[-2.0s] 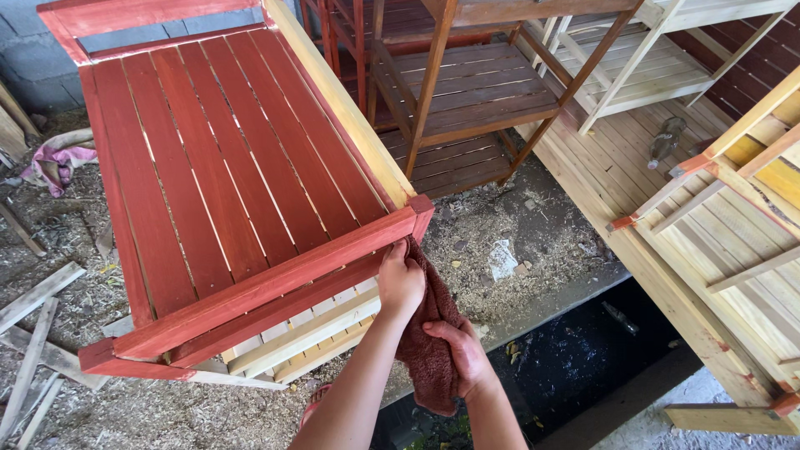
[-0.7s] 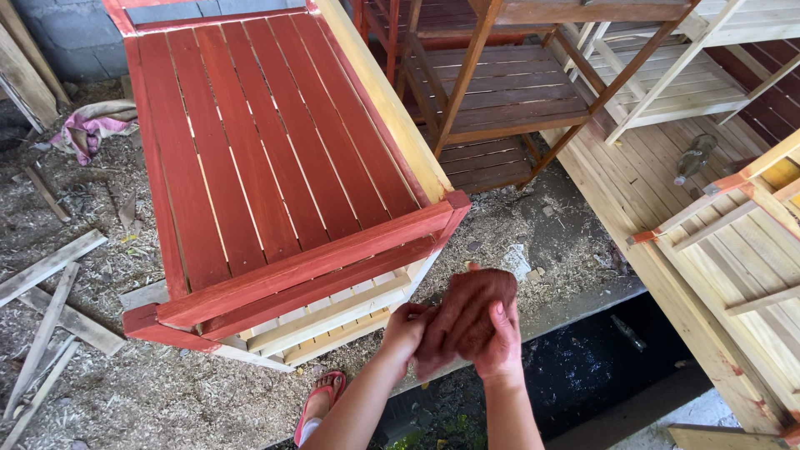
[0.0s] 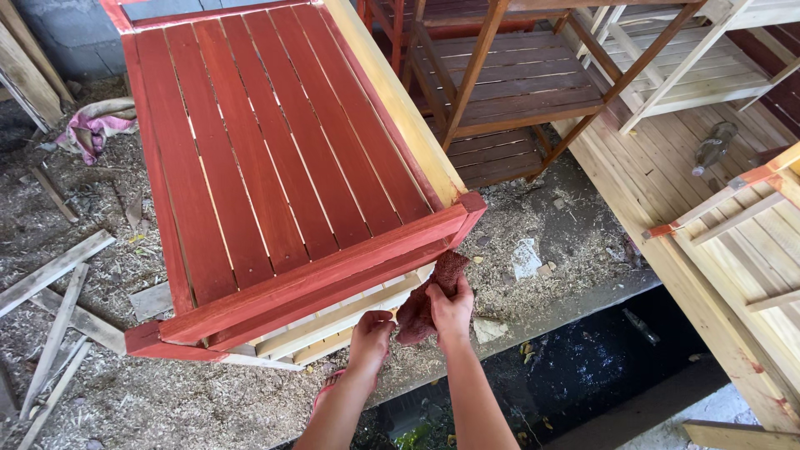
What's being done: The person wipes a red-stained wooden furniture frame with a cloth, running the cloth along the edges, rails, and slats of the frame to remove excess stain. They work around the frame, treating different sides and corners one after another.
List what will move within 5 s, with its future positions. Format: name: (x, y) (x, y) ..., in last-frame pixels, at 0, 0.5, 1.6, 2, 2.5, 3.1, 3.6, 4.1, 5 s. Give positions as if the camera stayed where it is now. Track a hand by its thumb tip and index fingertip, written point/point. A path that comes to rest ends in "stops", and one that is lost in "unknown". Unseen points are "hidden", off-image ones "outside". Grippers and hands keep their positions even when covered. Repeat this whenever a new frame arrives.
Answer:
red-stained wiping cloth: (429, 300) (424, 302) (414, 291) (474, 231) (468, 262) (325, 282) (207, 340) (320, 348) (249, 402)
left hand: (391, 323)/(391, 317) (392, 320)/(392, 315) (366, 330)/(367, 324) (377, 324)/(375, 313) (353, 339)/(352, 327) (193, 355)/(180, 342) (102, 404)/(82, 400) (165, 372)/(150, 364) (175, 368)/(165, 359)
right hand: (430, 286)/(444, 266) (434, 286)/(443, 276) (412, 287)/(431, 269) (458, 243)/(468, 239) (468, 252)/(486, 246) (309, 286)/(327, 278) (201, 361)/(209, 348) (321, 324)/(323, 307) (220, 372)/(218, 343)

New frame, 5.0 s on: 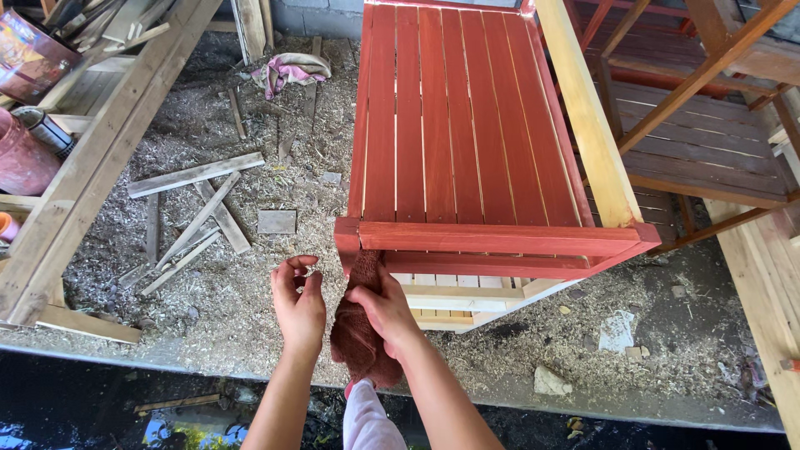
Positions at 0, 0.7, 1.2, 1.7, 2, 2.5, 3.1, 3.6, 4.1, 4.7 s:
red-stained wiping cloth: (360, 328) (388, 329) (360, 312) (395, 335) (428, 325) (390, 277) (513, 297) (536, 324) (536, 292) (423, 277)
left hand: (317, 274)/(314, 263) (314, 270)/(308, 259) (316, 271)/(310, 260) (308, 274)/(303, 262) (306, 279)/(301, 268) (321, 278)/(315, 267) (384, 296)/(384, 281) (425, 312)/(430, 301) (387, 307)/(391, 296) (321, 308)/(322, 295)
right hand: (351, 292)/(352, 270) (376, 307)/(374, 288) (348, 282)/(356, 273) (368, 307)/(381, 286) (378, 297)/(373, 260) (404, 320)/(378, 279) (506, 307)/(513, 268) (545, 299)/(585, 284) (549, 291)/(587, 284) (402, 288)/(421, 274)

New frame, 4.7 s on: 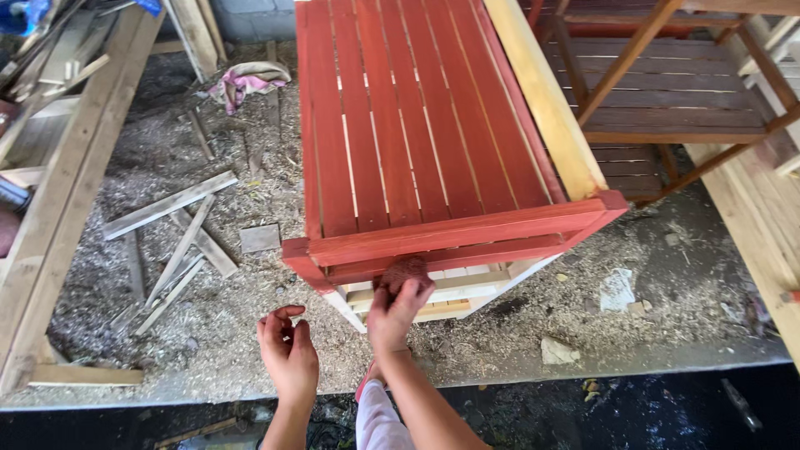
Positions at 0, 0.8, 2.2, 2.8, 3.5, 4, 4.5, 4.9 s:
red-stained wiping cloth: (404, 275) (293, 326) (516, 273) (537, 274) (451, 280) (341, 297) (261, 286) (303, 244)
left hand: (303, 326)/(301, 313) (250, 348)/(264, 337) (392, 323)/(388, 309) (388, 318)/(386, 304) (341, 323)/(339, 312) (277, 338)/(289, 327) (220, 289)/(214, 286) (282, 237)/(239, 236)
right hand: (384, 290)/(401, 273) (286, 339)/(292, 314) (517, 272)/(538, 264) (548, 264)/(570, 259) (451, 273)/(469, 269) (326, 296)/(344, 296) (265, 321)/(277, 298) (332, 253)/(361, 225)

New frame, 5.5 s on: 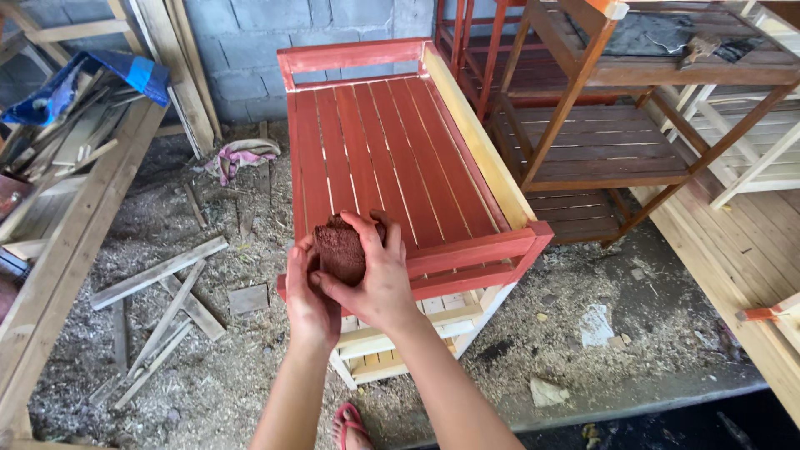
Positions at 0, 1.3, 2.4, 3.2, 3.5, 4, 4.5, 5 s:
red-stained wiping cloth: (342, 251) (336, 152) (347, 111) (371, 120) (413, 116) (335, 120) (440, 112) (455, 109)
left hand: (294, 250)/(320, 234) (328, 117)/(358, 132) (329, 84)/(337, 95) (319, 71)/(324, 65) (315, 70)/(321, 64) (317, 74)/(323, 67) (343, 70)/(350, 65) (347, 72)/(352, 69)
right hand: (320, 276)/(348, 212) (347, 158)/(382, 145) (354, 107)/(367, 106) (364, 113)/(386, 126) (405, 105)/(428, 127) (327, 113)/(347, 120) (429, 107)/(453, 118) (444, 106)/(461, 111)

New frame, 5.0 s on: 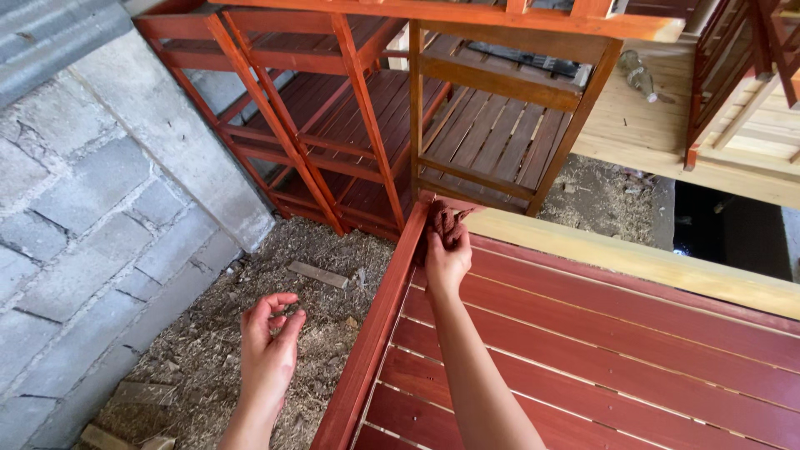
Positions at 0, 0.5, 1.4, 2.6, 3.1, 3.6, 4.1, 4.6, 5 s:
red-stained wiping cloth: (446, 224) (418, 297) (339, 402) (419, 190) (381, 255) (325, 391) (482, 444) (401, 435) (368, 443)
left hand: (299, 315)/(293, 302) (313, 328)/(310, 310) (285, 384)/(284, 360) (310, 318)/(308, 304) (292, 366)/(293, 345) (268, 420)/(262, 402) (299, 444)/(293, 430) (262, 447)/(256, 435) (290, 447)/(282, 436)
right hand: (434, 231)/(451, 219) (407, 305)/(427, 282) (330, 427)/(326, 396) (412, 212)/(416, 181) (377, 284)/(387, 246) (324, 432)/(327, 388) (477, 443)/(486, 421) outside/(403, 423) outside/(363, 436)

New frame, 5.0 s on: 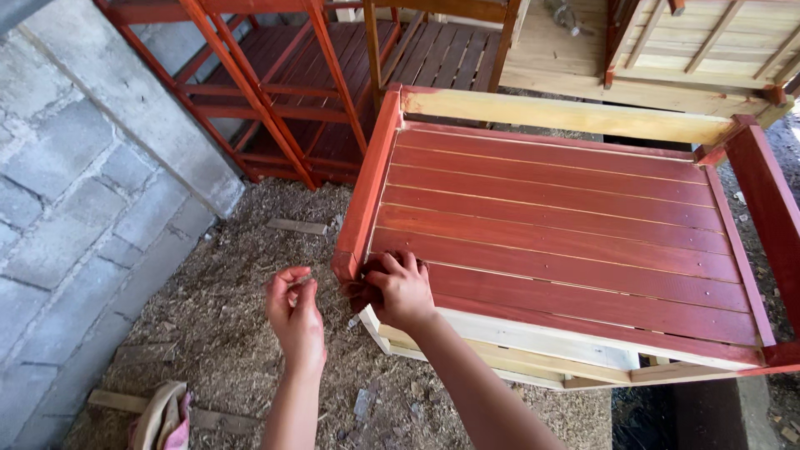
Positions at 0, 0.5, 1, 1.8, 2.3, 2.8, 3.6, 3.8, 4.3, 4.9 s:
red-stained wiping cloth: (371, 285) (366, 284) (466, 304) (693, 336) (671, 441) (713, 407) (719, 396) (693, 390) (709, 394) (703, 395)
left hand: (312, 284)/(306, 274) (322, 290)/(317, 284) (415, 290)/(417, 285) (532, 294)/(538, 293) (508, 314)/(512, 312) (552, 351)/(558, 351) (577, 355)/(584, 355) (566, 350)/(572, 349) (578, 359)/(584, 358) (559, 347)/(563, 348)
right hand: (373, 297)/(366, 281) (375, 297)/(360, 286) (471, 321)/(460, 302) (676, 353)/(682, 336) (666, 436)/(707, 440) (720, 400)/(755, 417) (733, 388)/(741, 401) (690, 385)/(706, 392) (718, 385)/(743, 399) (710, 387)/(722, 397)

